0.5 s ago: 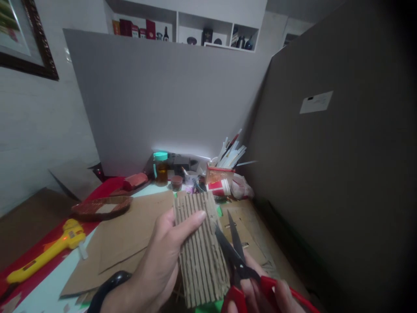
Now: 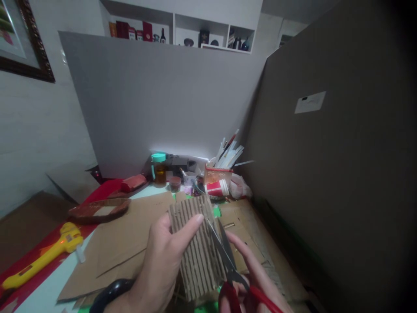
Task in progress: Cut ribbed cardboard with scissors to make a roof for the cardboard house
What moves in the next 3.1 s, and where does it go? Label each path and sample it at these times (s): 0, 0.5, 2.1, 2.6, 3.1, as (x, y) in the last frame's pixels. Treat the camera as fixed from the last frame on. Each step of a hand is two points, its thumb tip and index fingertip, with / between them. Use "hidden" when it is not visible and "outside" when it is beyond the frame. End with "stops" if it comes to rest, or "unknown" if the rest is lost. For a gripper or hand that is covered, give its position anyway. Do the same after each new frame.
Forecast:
ribbed cardboard piece: (198, 247) (194, 234) (192, 240) (202, 254) (200, 256)
red-handled scissors: (235, 277) (249, 260) hidden (239, 298) (242, 274)
left hand: (202, 212)/(202, 216) (192, 202)/(194, 201) (199, 213)/(195, 216) (200, 210)/(200, 206) (204, 214)/(203, 209)
right hand: (228, 275)/(224, 237) (242, 266)/(243, 266) (212, 241)/(206, 252) unknown

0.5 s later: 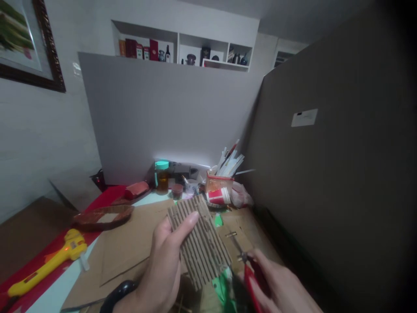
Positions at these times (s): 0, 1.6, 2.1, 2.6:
ribbed cardboard piece: (199, 242) (197, 247) (207, 262) (204, 264)
red-handled scissors: (251, 270) hidden (243, 305) (245, 281)
left hand: (197, 210)/(198, 209) (204, 221)/(200, 224) (204, 218)/(203, 214) (208, 222)/(207, 217)
right hand: (245, 276)/(246, 276) (216, 248)/(211, 259) unknown

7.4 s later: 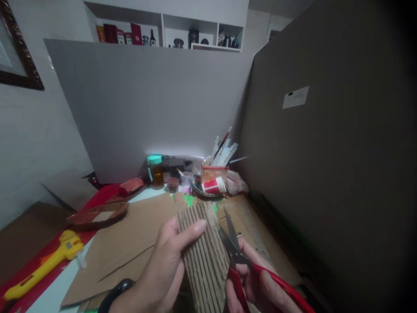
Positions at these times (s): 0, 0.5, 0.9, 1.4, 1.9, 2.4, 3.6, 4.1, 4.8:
ribbed cardboard piece: (205, 259) (206, 254) (213, 264) (213, 265) (212, 264) (222, 268) (221, 272) (227, 258) (228, 297)
red-handled scissors: (240, 262) (235, 277) (253, 250) (245, 260) (245, 273) stops
left hand: (204, 219)/(206, 219) (212, 226)/(211, 223) (214, 226)/(215, 223) (216, 230)/(209, 229) (228, 245)/(213, 246) (230, 257)/(216, 261) (218, 238)/(213, 249) (204, 222)/(200, 238) (228, 248)/(227, 254)
right hand: (249, 259)/(227, 266) (227, 288)/(226, 258) (239, 242)/(239, 245) (240, 260)/(230, 251) (233, 248)/(229, 252) (238, 253)/(245, 273) (240, 277)/(224, 249) (228, 298)/outside (247, 267)/(235, 255)

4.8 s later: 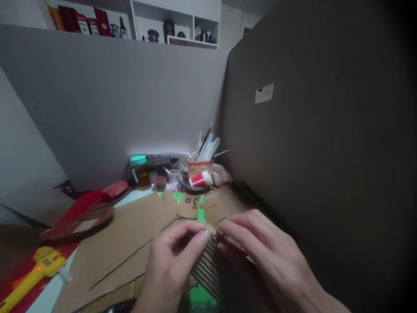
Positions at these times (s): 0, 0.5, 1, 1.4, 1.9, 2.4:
ribbed cardboard piece: (215, 270) (216, 272) (227, 281) outside hidden hidden
left hand: (213, 230)/(213, 236) (214, 232)/(214, 240) (218, 238)/(219, 250) (237, 263)/(237, 282) unknown
right hand: (229, 242)/(219, 235) (206, 251)/(211, 236) (230, 228)/(237, 248) (261, 278)/(252, 274) unknown

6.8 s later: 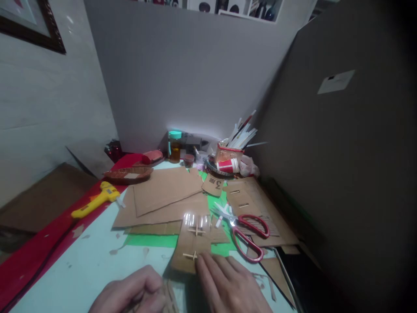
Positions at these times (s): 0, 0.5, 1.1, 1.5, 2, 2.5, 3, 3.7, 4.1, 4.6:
ribbed cardboard piece: hidden (172, 277) (217, 209) (219, 196) (221, 198) (224, 200) (229, 203) (218, 198) (232, 199) (219, 234)
cardboard house wall with windows: (194, 243) (248, 228) (287, 200) (267, 209) (252, 228) (233, 235) (191, 208) (190, 206) (191, 197) (192, 202)
right hand: (213, 275)/(198, 259) (285, 224)/(265, 225) (317, 199)/(300, 196) (295, 196)/(278, 195) (278, 206)/(262, 201) (251, 214)/(239, 207) (258, 200)/(251, 199) (224, 209)/(224, 191) (236, 202)/(235, 198) (233, 227)/(237, 200)

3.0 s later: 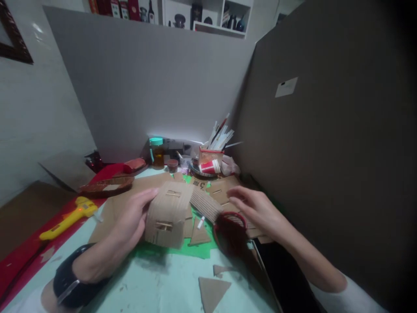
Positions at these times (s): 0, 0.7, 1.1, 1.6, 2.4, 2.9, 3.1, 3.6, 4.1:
ribbed cardboard piece: (206, 204) (201, 200) (208, 200) (195, 235) (188, 241) (192, 249) (193, 253) (189, 265) (186, 257)
cardboard house wall with windows: (169, 214) (172, 212) (169, 203) (169, 207) stops
left hand: (160, 190)/(163, 192) (165, 191)/(164, 190) (166, 186)/(163, 182) (190, 224)/(181, 198) (190, 229)/(196, 221) (188, 240)/(191, 240) (190, 241)/(193, 238) (186, 240)/(195, 234) (177, 235)/(186, 230)
right hand: (230, 198)/(226, 197) (206, 211)/(206, 193) (210, 202)/(211, 199) (203, 226)/(212, 200) (192, 230)/(197, 234) (195, 236)/(197, 234) (197, 238)/(193, 226) (207, 250)/(189, 238) (212, 250)/(186, 245)

